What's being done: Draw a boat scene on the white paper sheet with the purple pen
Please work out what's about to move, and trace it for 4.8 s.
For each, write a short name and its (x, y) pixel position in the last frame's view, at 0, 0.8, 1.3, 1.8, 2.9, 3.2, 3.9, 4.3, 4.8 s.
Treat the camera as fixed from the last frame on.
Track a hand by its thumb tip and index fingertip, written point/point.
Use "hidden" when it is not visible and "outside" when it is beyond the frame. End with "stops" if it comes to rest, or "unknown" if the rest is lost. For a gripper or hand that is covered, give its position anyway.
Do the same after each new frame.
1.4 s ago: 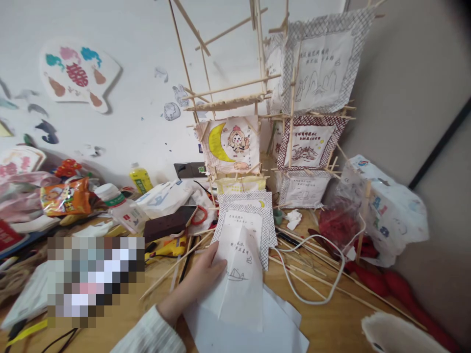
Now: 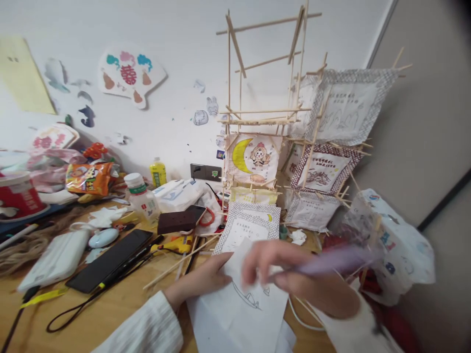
white paper sheet with boat drawing: (254, 294) (251, 297) (249, 298) (249, 299) (249, 299) (249, 299) (248, 295) (241, 255) (238, 250)
purple pen: hidden (252, 268) (253, 268) (252, 269) (250, 271) (250, 270) (254, 264) (283, 255) (276, 266)
left hand: (227, 280)/(242, 264) (229, 286)/(239, 257) (228, 285)/(239, 257) (223, 286)/(238, 258) (222, 284)/(239, 261) (221, 284)/(239, 261) (219, 282)/(240, 260) (219, 257)/(227, 243) (224, 253)/(225, 241)

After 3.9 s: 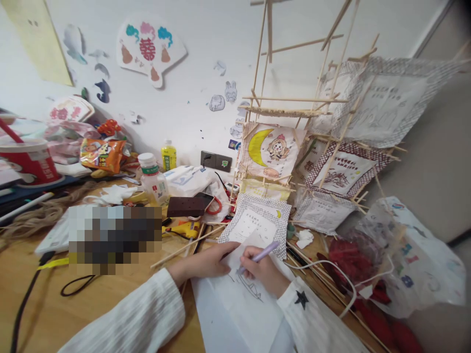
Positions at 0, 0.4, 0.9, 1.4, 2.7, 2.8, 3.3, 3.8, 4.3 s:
white paper sheet with boat drawing: (252, 286) (247, 247) (245, 242) (256, 239) (263, 275) (260, 276) (259, 286) stops
purple pen: (260, 257) (291, 252) (282, 262) (298, 257) (344, 265) (318, 263) (271, 258) (273, 255) (272, 262)
left hand: (223, 270)/(246, 251) (226, 246)/(233, 233) (231, 242)/(232, 231) (236, 252)/(238, 238) (245, 249)/(245, 251) (244, 252)/(246, 250) (239, 274)/(248, 244) (242, 276)/(252, 244) (242, 279)/(253, 243)
right hand: (241, 257)/(246, 266) (277, 236)/(276, 232) (271, 245)/(273, 239) (286, 239)/(286, 235) (318, 232)/(308, 231) (280, 240)/(280, 248) (245, 261)/(258, 267) (250, 256)/(260, 266) (249, 261)/(261, 271)

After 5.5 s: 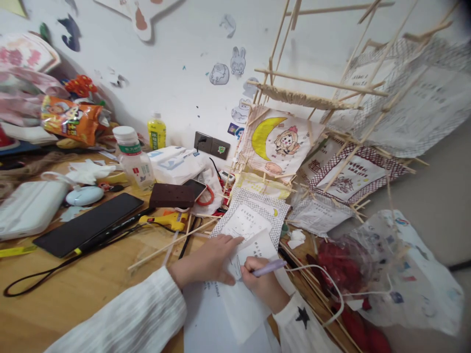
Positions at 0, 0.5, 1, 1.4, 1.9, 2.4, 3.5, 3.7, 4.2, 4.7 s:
white paper sheet with boat drawing: (249, 289) (248, 289) (250, 289) (250, 285) (250, 281) (248, 279) (249, 283) (248, 282) (249, 281) (245, 234)
purple pen: (266, 269) (265, 267) (264, 266) (274, 267) (274, 282) (272, 280) (275, 283) (275, 280) (272, 280) (298, 268)
left hand: (230, 284)/(243, 241) (229, 285)/(243, 241) (229, 286)/(243, 242) (228, 281)/(242, 240) (236, 290)/(244, 241) (235, 290)/(243, 241) (234, 289)/(244, 242) (234, 289)/(244, 242) (233, 285)/(243, 241) (225, 221)/(220, 228)
right hand: (241, 268)/(252, 279) (241, 270)/(252, 279) (242, 272)/(253, 280) (248, 271)/(255, 283) (249, 277)/(259, 288) (248, 278)/(258, 289) (250, 282)/(260, 292) (252, 279)/(263, 289) (250, 281)/(261, 290) (294, 245)/(289, 243)

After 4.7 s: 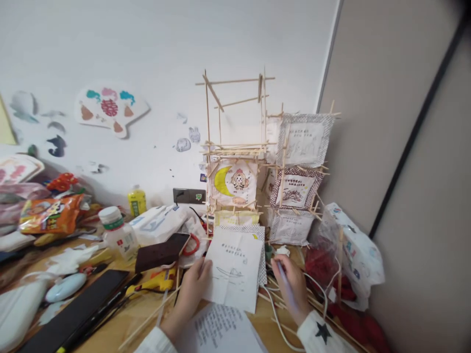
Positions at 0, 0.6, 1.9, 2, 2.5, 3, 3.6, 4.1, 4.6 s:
white paper sheet with boat drawing: (233, 269) (224, 256) (240, 266) (240, 266) (240, 292) (238, 320) outside outside outside
purple pen: (286, 283) (276, 286) (280, 284) (280, 283) (278, 285) (279, 288) (247, 315) (249, 318) (251, 316)
left hand: (211, 262)/(210, 271) (206, 258)/(207, 256) (220, 266)/(221, 266) (221, 266)/(222, 265) (206, 257)/(222, 261) (210, 262)/(224, 275) (219, 349)/(231, 288) (216, 352)/(233, 288) outside/(233, 289)
right hand: (276, 262)/(273, 262) (267, 267)/(262, 265) (265, 269)/(269, 265) (266, 268)/(269, 264) (267, 283)/(265, 277) (266, 294)/(263, 285) (219, 331)/(230, 334) (224, 333)/(237, 341) (227, 329)/(240, 335)

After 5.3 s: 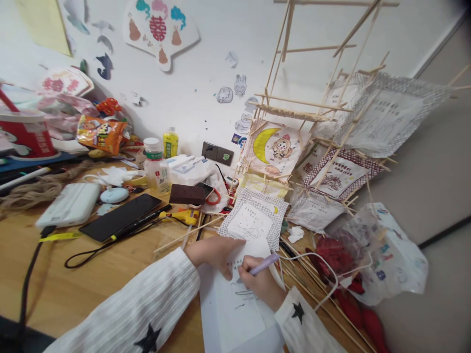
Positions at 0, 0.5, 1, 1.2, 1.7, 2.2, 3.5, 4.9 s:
left hand: (228, 284)/(245, 242) (227, 283)/(245, 242) (226, 281)/(246, 243) (227, 280)/(246, 245) (227, 280)/(245, 242) (227, 280)/(245, 242) (238, 262)/(242, 242) (235, 272)/(242, 242)
right hand: (239, 269)/(248, 278) (239, 266)/(250, 276) (242, 264)/(250, 275) (243, 264)/(252, 275) (246, 265)/(254, 275) (247, 262)/(255, 274) stops

